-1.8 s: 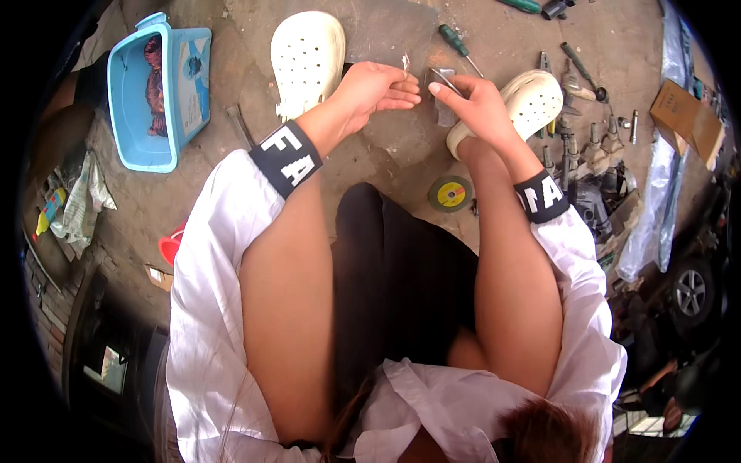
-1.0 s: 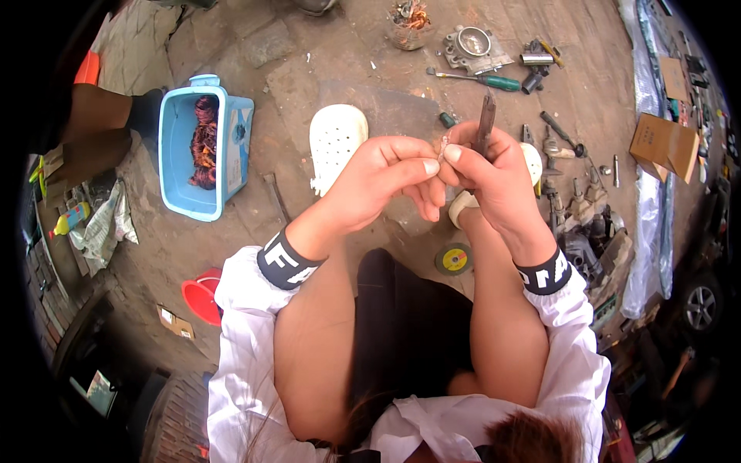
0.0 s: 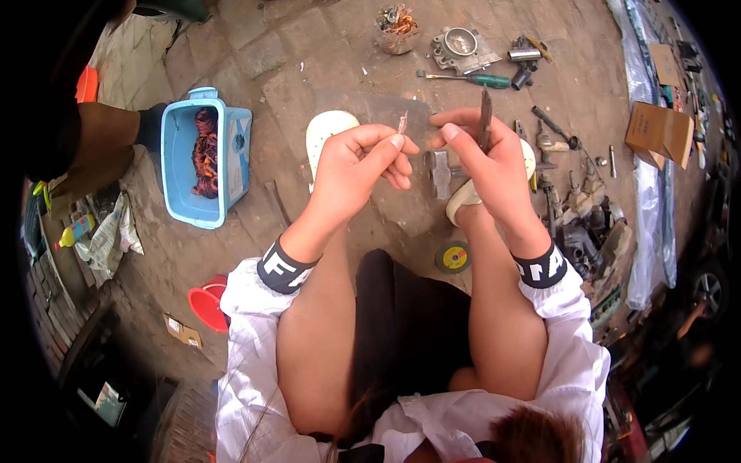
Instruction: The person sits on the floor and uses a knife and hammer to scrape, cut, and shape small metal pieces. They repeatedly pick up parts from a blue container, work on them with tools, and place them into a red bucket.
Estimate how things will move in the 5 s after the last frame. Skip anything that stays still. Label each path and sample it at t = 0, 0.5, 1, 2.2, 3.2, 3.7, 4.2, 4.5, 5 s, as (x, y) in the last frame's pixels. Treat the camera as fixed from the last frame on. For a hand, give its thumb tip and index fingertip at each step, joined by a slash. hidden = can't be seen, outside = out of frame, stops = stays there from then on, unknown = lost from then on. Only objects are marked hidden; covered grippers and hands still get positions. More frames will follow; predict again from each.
small metal knife: (485, 122) (469, 119) (468, 121) (426, 164) (427, 164) (427, 162) (436, 128) (427, 160) (452, 136)
short copper wire with pale insulation: (402, 124) (418, 144) (420, 143) (409, 157) (410, 157) (409, 155) (409, 155) (410, 156) (431, 156)
left hand: (398, 139)/(412, 150) (409, 157)/(423, 166) (411, 154)/(421, 165) (409, 163)/(417, 172) (410, 164)/(416, 173) (410, 162)/(415, 173) (410, 161)/(414, 172) (410, 163)/(415, 174) (428, 163)/(437, 174)
right hand: (451, 130)/(440, 124) (431, 139)/(422, 138) (430, 139)/(422, 140) (429, 166)/(434, 170) (427, 166)/(434, 168) (427, 166)/(436, 167) (433, 136)/(440, 138) (428, 164)/(436, 161) (440, 145)/(438, 153)

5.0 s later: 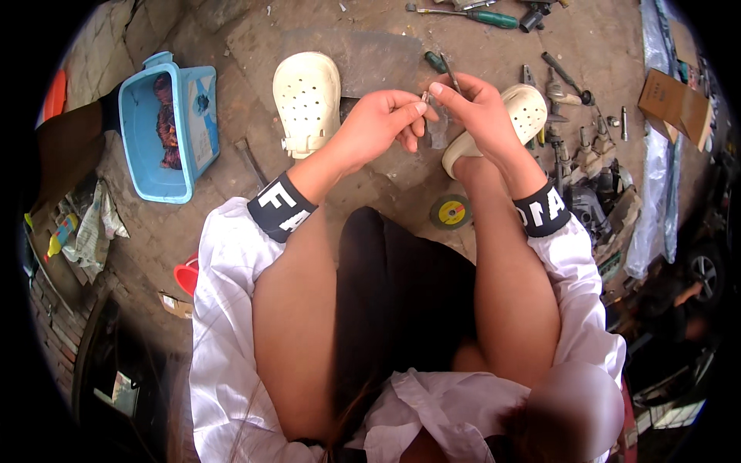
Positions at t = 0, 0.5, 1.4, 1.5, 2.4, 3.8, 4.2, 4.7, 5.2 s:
small metal knife: (450, 75) (467, 64) (446, 104) (444, 96) (423, 112) (413, 109) stops
short copper wire with pale insulation: (425, 98) (430, 90) (405, 100) stops
left hand: (421, 107)/(432, 120) (420, 100)/(439, 105) (401, 107)/(407, 117) stops
right hand: (435, 86)/(432, 95) (440, 75)/(437, 80) (447, 101)/(430, 100) (451, 106)/(435, 108) (428, 117)/(431, 125) (416, 111)/(426, 137) (422, 113)/(433, 136) (418, 113)/(428, 137) (418, 111)/(427, 133)

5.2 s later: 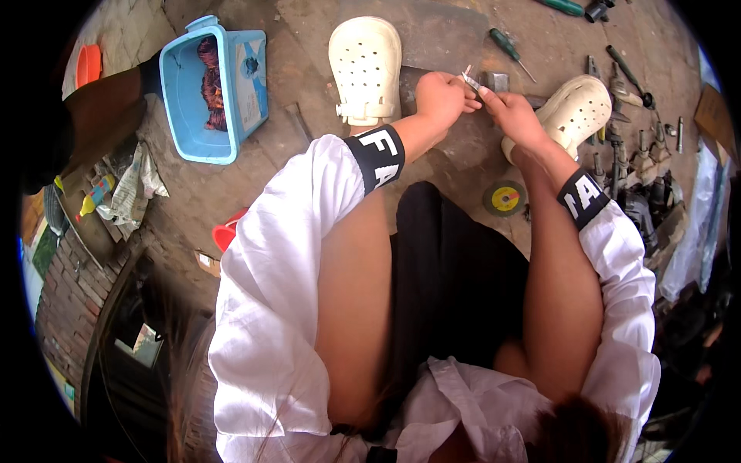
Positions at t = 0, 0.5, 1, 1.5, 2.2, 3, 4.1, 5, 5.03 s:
small metal knife: (476, 86) (473, 82) (471, 78) (471, 69) (479, 78) (478, 78) (479, 80) (481, 74) (483, 74)
right hand: (479, 88)/(486, 112) (478, 85)/(489, 111) (478, 84)/(489, 103) (478, 76)/(488, 93) (482, 85)/(501, 103) stops

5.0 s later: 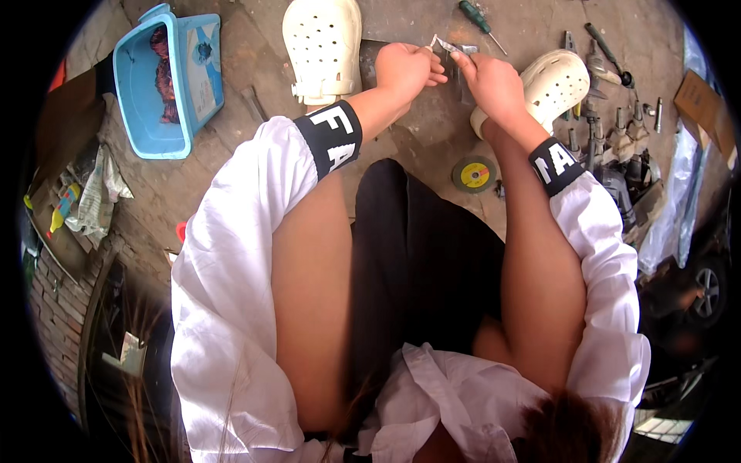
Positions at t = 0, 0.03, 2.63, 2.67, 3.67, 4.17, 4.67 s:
small metal knife: (452, 49) (453, 49) (653, 44) (651, 41) (530, 52) (557, 6) (512, 60)
short copper wire with pale insulation: (433, 42) (434, 42) (546, 71) (544, 73) outside (490, 43) (476, 19)
left hand: (428, 49)/(436, 62) (428, 50)/(436, 62) (518, 51)/(528, 64) (518, 55)/(527, 68) (479, 14)/(491, 14) (456, 44)/(465, 47) (465, 35)/(458, 42)
right hand: (454, 58)/(474, 76) (455, 58)/(474, 76) (571, 42)/(557, 21) (569, 40)/(556, 21) (540, 76)/(544, 92) (562, 42)/(555, 60) (524, 83)/(539, 97)

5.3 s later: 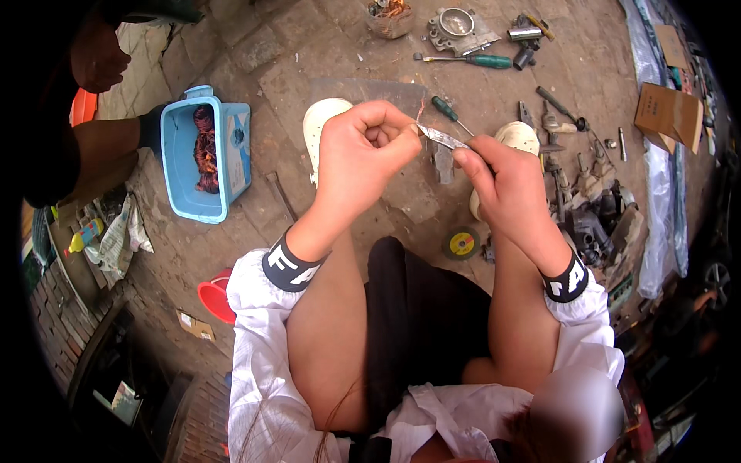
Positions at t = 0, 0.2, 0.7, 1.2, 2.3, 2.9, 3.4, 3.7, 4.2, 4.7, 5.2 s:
small metal knife: (448, 141) (446, 141) (461, 134) (519, 122) (500, 94) (468, 99) (415, 90) (458, 96) (397, 162) (397, 161) (414, 157)
short copper wire with pale insulation: (419, 115) (419, 115) (420, 119) (392, 38) hidden hidden hidden hidden hidden hidden hidden
thin copper wire strand: hidden hidden hidden hidden hidden (406, 132) (406, 122) (362, 116) (359, 120) (352, 121) (349, 120)
left hand: (413, 134)/(411, 137) (411, 135)/(409, 138) (414, 139)/(416, 138) (385, 58)/(384, 57) (381, 107)/(385, 105) (398, 128)/(404, 130) (398, 124)/(401, 121) (358, 120)/(359, 117) (355, 120)/(355, 120) (350, 120)/(350, 122) (342, 122)/(346, 118)
right hand: (455, 156)/(475, 165) (453, 156)/(475, 166) (467, 150)/(485, 160) (523, 135)/(519, 146) (499, 108)/(506, 106) (458, 109)/(458, 114) (409, 112)/(408, 119) (450, 111)/(461, 106) (402, 175)/(407, 163) (393, 175)/(395, 179) (407, 177)/(418, 173)

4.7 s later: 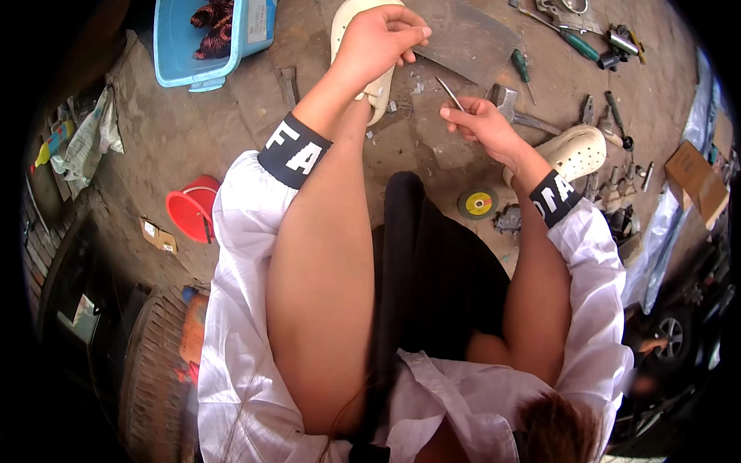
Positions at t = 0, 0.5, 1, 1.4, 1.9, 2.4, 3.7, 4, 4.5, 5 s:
small metal knife: (452, 96) (480, 102) (545, 68) stops
thin copper wire strand: (430, 34) (429, 32) (437, 44) (476, 55) (447, 382) (337, 437) hidden hidden (281, 401) (325, 408)
small twisted copper wire scrap: hidden hidden hidden hidden hidden hidden hidden (239, 162) (278, 379) (310, 419)
left hand: (428, 32)/(426, 34) (421, 30)/(425, 28) (430, 45)/(434, 41) (461, 58)/(463, 48) (390, 362)/(380, 384) (317, 424)/(311, 432) (202, 53)/(199, 54) (239, 166)/(238, 157) (283, 381)/(265, 373) (309, 408)/(297, 419)
right hand: (446, 111)/(444, 114) (470, 120)/(481, 120) (538, 76)/(549, 63) (489, 66)/(482, 66) (440, 378)/(464, 360) (344, 442)/(355, 435) (706, 196)/(692, 191) (686, 295)/(683, 273) (296, 410)/(295, 414) (337, 416)/(342, 417)

